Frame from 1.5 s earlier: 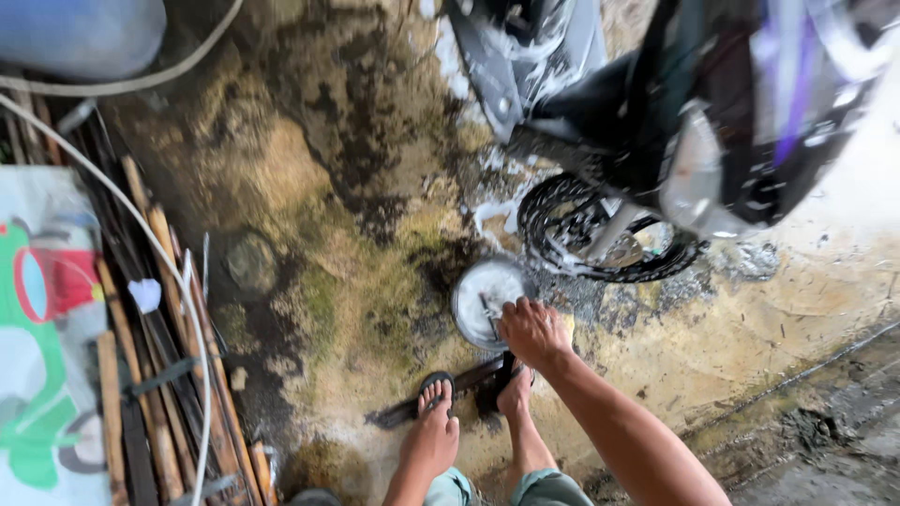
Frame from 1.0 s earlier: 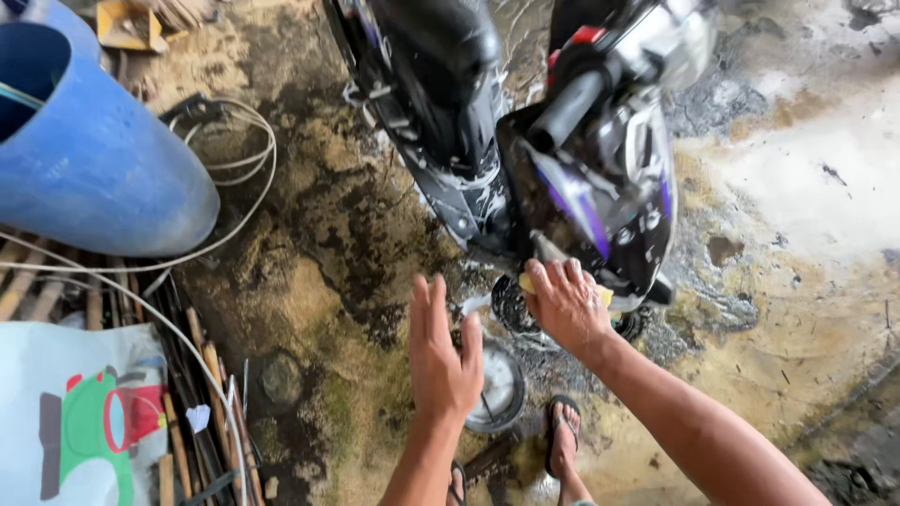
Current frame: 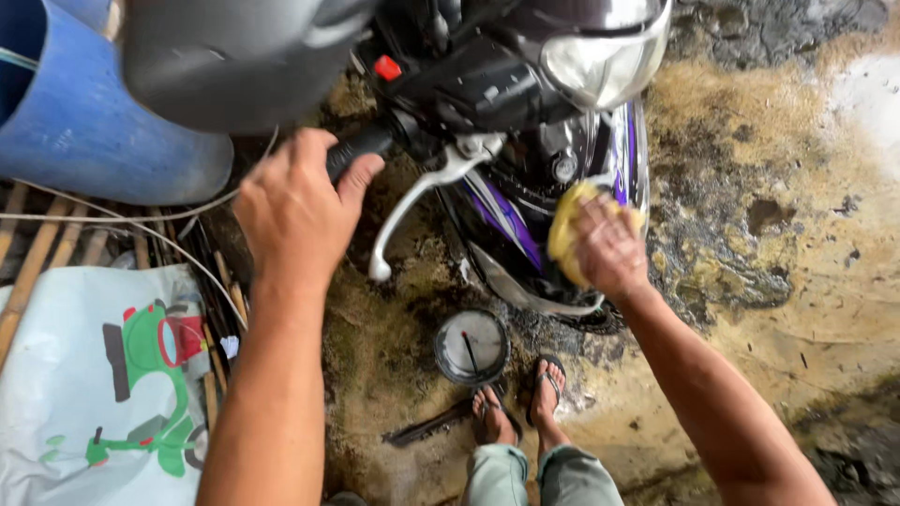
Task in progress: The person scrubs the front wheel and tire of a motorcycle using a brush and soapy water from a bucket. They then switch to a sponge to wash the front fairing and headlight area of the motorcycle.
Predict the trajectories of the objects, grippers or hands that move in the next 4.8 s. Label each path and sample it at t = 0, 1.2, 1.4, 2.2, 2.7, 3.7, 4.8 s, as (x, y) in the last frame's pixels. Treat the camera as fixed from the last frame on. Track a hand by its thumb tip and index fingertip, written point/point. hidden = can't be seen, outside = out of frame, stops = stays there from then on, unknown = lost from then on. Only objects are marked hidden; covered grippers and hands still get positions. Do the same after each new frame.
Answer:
yellow sponge: (588, 233) (569, 182) (583, 207) (483, 217) (492, 217) (529, 233) (518, 286)
motorcycle handlebar with headlight cowl: (534, 49) (500, 39) (491, 34) (497, 53) (502, 68) (496, 62) hidden
motorcycle front wheel with black fender: (579, 309) (558, 334) (555, 336) (501, 325) stops
left hand: (383, 163)/(328, 146) (270, 81)/(241, 50) (270, 77)/(241, 44) (282, 59)/(256, 29) (286, 59)/(260, 25) (282, 43)/(262, 4) (392, 338)/(384, 317)
right hand: (569, 235)/(566, 212) (540, 208)/(556, 168) (569, 225)/(605, 192) (448, 227)/(467, 187) (455, 219)/(485, 199) (508, 227)/(553, 212) (485, 296)/(516, 279)

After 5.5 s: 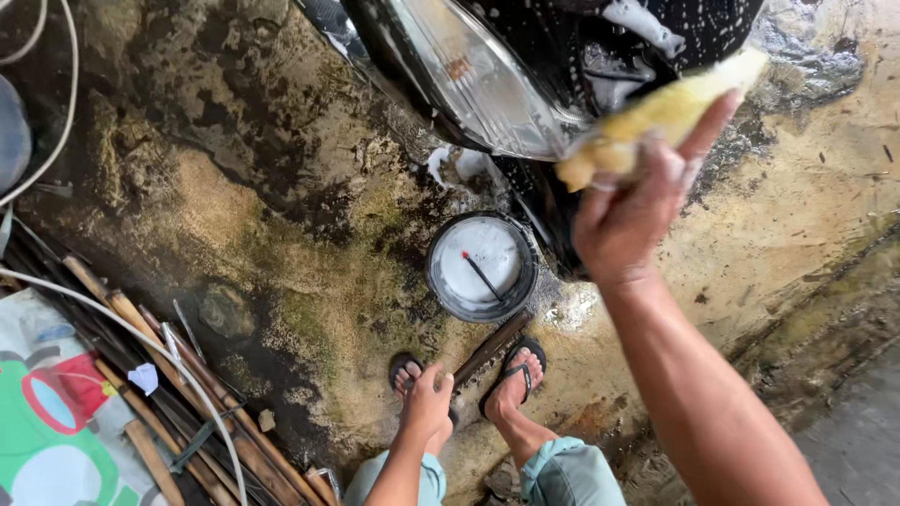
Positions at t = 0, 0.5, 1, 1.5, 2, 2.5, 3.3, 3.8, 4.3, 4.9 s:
yellow sponge: (658, 124) (575, 209) (581, 225) (573, 210) (564, 210) (584, 198) outside hidden outside outside
black bucket of suds with a brush in it: (482, 267) (482, 267) (482, 267) (480, 260) (481, 265) (462, 298) (436, 398) (497, 380) (573, 359) (687, 392)
left hand: (449, 369)/(443, 360) (438, 314)/(432, 303) (431, 264)/(412, 247) (446, 236)/(434, 218) (435, 268)/(439, 261) (411, 313)/(407, 309) (356, 479)/(356, 435) unknown
right hand: (626, 148)/(615, 137) (525, 229)/(536, 202) (537, 250)/(541, 226) (526, 239)/(531, 208) (518, 235)/(523, 197) (525, 222)/(549, 185) outside unknown

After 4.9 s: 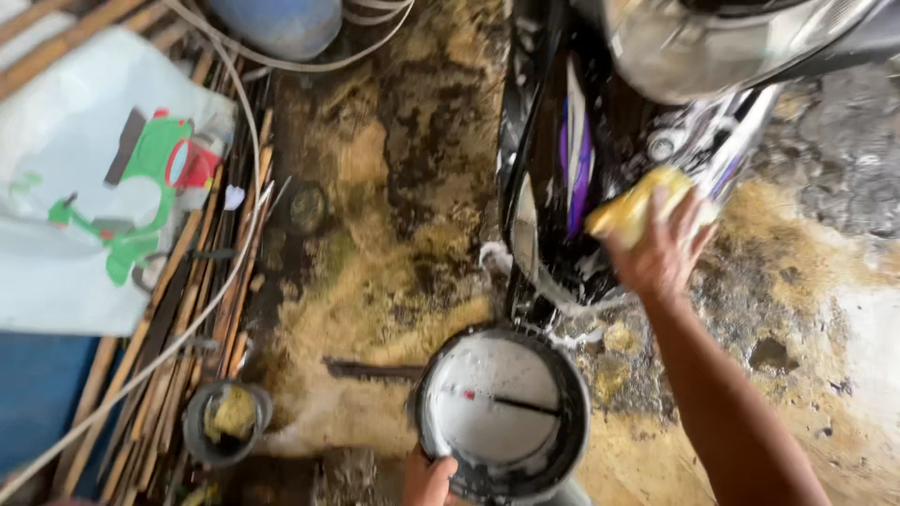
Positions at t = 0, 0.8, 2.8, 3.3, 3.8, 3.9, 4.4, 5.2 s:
yellow sponge: (650, 208) (688, 201) (669, 272) (663, 289) (730, 252) (731, 229) (722, 234) (739, 235)
black bucket of suds with a brush in it: (501, 412) (606, 426) (654, 369) (623, 349) (651, 376) stops
left hand: (447, 466)/(449, 456) (572, 504)/(566, 498) (651, 407)/(636, 395) (609, 380)/(600, 379) (597, 381)/(574, 397) (585, 384)/(559, 398) (563, 335)/(522, 336) (555, 337)/(523, 334)
right hand: (602, 226)/(660, 178) (648, 235)/(670, 185) (684, 247)/(654, 278) (646, 324)/(622, 303) (699, 271)/(718, 254) (719, 243)/(726, 217) (691, 260)/(699, 223) (722, 260)/(725, 223)

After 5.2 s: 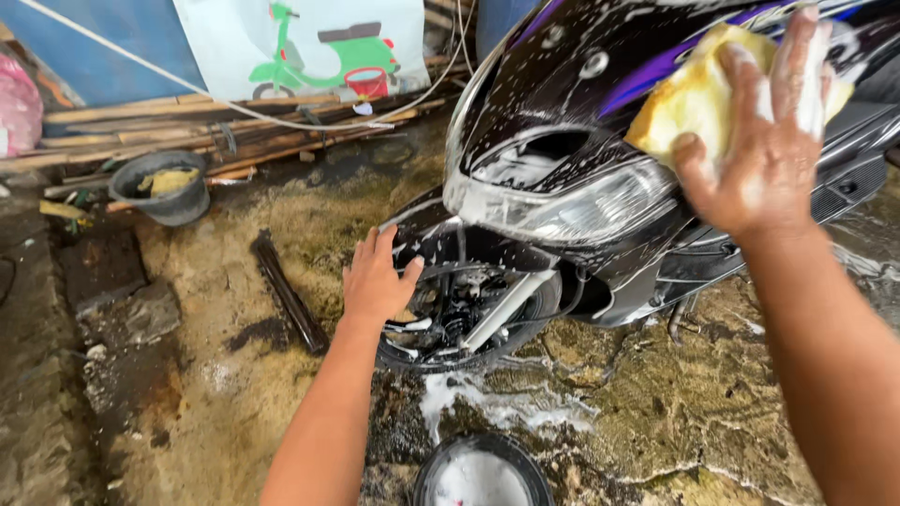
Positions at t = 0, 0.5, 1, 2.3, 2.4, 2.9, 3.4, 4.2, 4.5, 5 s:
yellow sponge: (731, 96) (810, 33) (844, 53) (628, 208) (628, 217) (580, 231) (499, 202) (681, 171) (573, 115) (449, 261)
motorcycle front wheel with black fender: (457, 288) (457, 288) (457, 288) (456, 279) (463, 283) (475, 297) (459, 310) stops
left hand: (419, 258)/(397, 226) (418, 259)/(394, 227) (420, 264)/(394, 231) (387, 233)/(381, 240) (389, 242)/(379, 252) (404, 303)/(391, 289) (377, 341)/(362, 312) (387, 355)/(384, 320) (388, 356)/(383, 324) (388, 362)/(370, 324)
right hand: (680, 142)/(717, 59) (775, 56)/outside (853, 60)/(863, 48) (610, 253)/(647, 184) (620, 244)/(655, 183) (537, 266)/(555, 205) (468, 246)/(447, 196) (718, 181)/(678, 157) (568, 104)/(601, 73) (405, 298)/(424, 259)

